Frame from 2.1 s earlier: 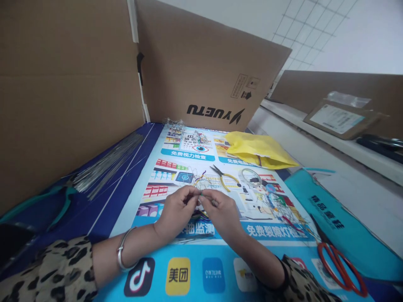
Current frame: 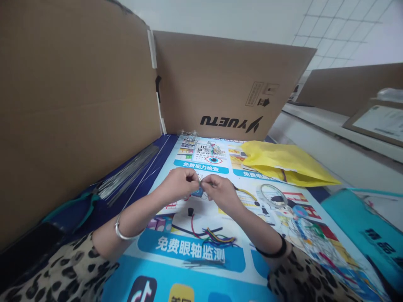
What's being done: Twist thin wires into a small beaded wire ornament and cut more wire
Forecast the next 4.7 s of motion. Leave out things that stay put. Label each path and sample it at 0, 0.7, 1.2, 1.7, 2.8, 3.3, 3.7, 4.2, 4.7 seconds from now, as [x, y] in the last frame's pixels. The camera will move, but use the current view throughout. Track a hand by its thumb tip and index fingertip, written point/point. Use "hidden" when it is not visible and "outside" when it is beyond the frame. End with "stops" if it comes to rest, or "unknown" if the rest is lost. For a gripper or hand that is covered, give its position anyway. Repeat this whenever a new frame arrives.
small twisted wire ornament: [200, 182] [201, 191] [200, 189] [200, 191] [200, 192] [200, 193] [200, 194] [202, 192] [202, 191]
left hand: [196, 186]/[196, 188] [199, 189]/[200, 193] [196, 186]/[202, 190] [197, 188]/[199, 192] [193, 189]/[198, 193] [194, 193]/[197, 195] [200, 193]/[197, 192] [196, 191]/[199, 197] [196, 195]/[201, 196]
right hand: [202, 184]/[202, 187] [202, 192]/[201, 196] [201, 191]/[203, 196] [201, 191]/[203, 198] [204, 193]/[201, 189] [206, 193]/[201, 193] [204, 197]/[202, 200] [209, 191]/[204, 188] [205, 192]/[197, 186]

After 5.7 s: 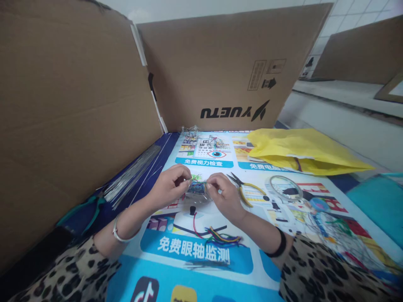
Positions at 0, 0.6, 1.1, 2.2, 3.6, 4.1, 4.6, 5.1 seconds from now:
left hand: [190, 181]/[189, 184] [197, 185]/[195, 187] [196, 189]/[200, 191] [194, 189]/[198, 191] [196, 192]/[196, 192] [196, 190]/[195, 192] stops
right hand: [210, 184]/[208, 188] [208, 186]/[206, 189] [206, 189]/[206, 194] [207, 190]/[202, 191] [206, 192]/[199, 187] [205, 194]/[198, 185] [205, 188]/[198, 185] [203, 190]/[197, 183]

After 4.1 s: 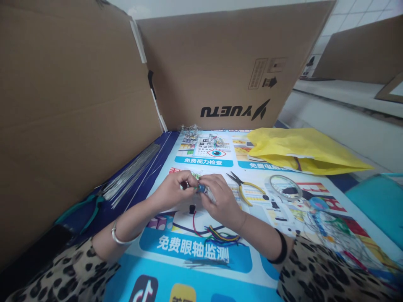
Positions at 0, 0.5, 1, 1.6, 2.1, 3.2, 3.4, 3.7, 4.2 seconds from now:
left hand: [196, 189]/[194, 190] [192, 187]/[194, 192] [193, 187]/[197, 191] [195, 189]/[197, 194] [194, 189]/[194, 193] [188, 176]/[188, 178] [189, 178]/[190, 176] [189, 181]/[189, 176] [182, 181]/[180, 177]
right hand: [204, 192]/[197, 184] [205, 187]/[198, 183] [202, 188]/[196, 181] [205, 190]/[201, 188] [209, 182]/[209, 182] [210, 181]/[211, 176] [208, 188]/[208, 176] [206, 199]/[203, 175] [213, 187]/[212, 172]

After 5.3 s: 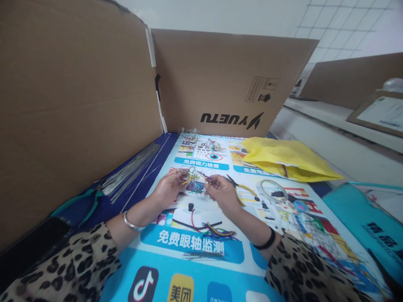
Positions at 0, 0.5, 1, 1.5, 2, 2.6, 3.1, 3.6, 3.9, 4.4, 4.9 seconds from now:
left hand: [183, 173]/[185, 173] [182, 173]/[181, 161] [186, 174]/[187, 173] [182, 171]/[182, 171] [192, 182]/[190, 182] [184, 174]/[182, 174] [184, 173]/[181, 173] [189, 177]/[184, 178] [193, 181]/[187, 181] [189, 179]/[189, 182] [190, 180]/[186, 179]
right hand: [204, 184]/[207, 182] [209, 183]/[209, 180] [204, 189]/[203, 184] [200, 190]/[202, 180] [207, 181]/[206, 182] [216, 175]/[216, 175] [213, 179]/[212, 179] [199, 191]/[199, 183] [200, 188]/[200, 186] [210, 186]/[213, 184] [212, 188]/[214, 183]

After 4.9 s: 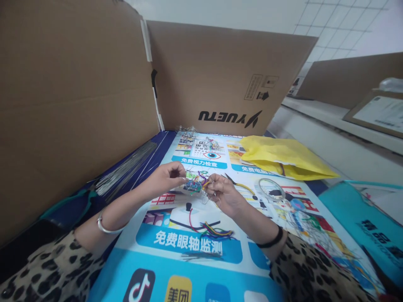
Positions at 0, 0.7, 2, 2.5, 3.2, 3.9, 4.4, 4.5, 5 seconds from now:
small twisted wire ornament: [198, 185] [196, 184] [196, 179] [192, 176] [194, 179] [194, 180] [195, 180] [194, 182] [200, 187]
left hand: [188, 180]/[184, 178] [185, 178]/[181, 175] [189, 173]/[182, 175] [181, 167]/[174, 168] [184, 171]/[179, 172] [180, 171]/[176, 171] [178, 174]/[177, 174] [178, 176]/[176, 176] [182, 194]/[185, 190]
right hand: [211, 188]/[213, 182] [208, 185]/[210, 181] [201, 194]/[203, 175] [206, 188]/[205, 175] [219, 174]/[203, 169] [211, 181]/[210, 180] [210, 181]/[213, 183] [209, 183]/[212, 183] [211, 186]/[214, 187]

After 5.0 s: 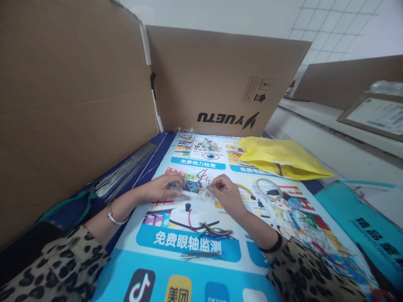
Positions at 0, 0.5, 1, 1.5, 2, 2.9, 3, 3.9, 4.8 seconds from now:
small twisted wire ornament: [199, 188] [198, 186] [199, 186] [200, 187] [197, 186] [196, 184] [196, 184] [200, 182] [211, 168]
left hand: [182, 195]/[185, 191] [186, 195]/[184, 190] [186, 194]/[184, 191] [188, 196]/[189, 194] [183, 190]/[180, 190] [183, 192]/[177, 189] [184, 193]/[177, 189] [191, 182]/[185, 176] [203, 171]/[190, 173]
right hand: [209, 186]/[213, 187] [208, 188]/[210, 185] [203, 192]/[213, 185] [205, 191]/[211, 186] [213, 182]/[210, 182] [207, 192]/[209, 180] [206, 195]/[207, 181] [219, 177]/[217, 179] [235, 161]/[228, 164]

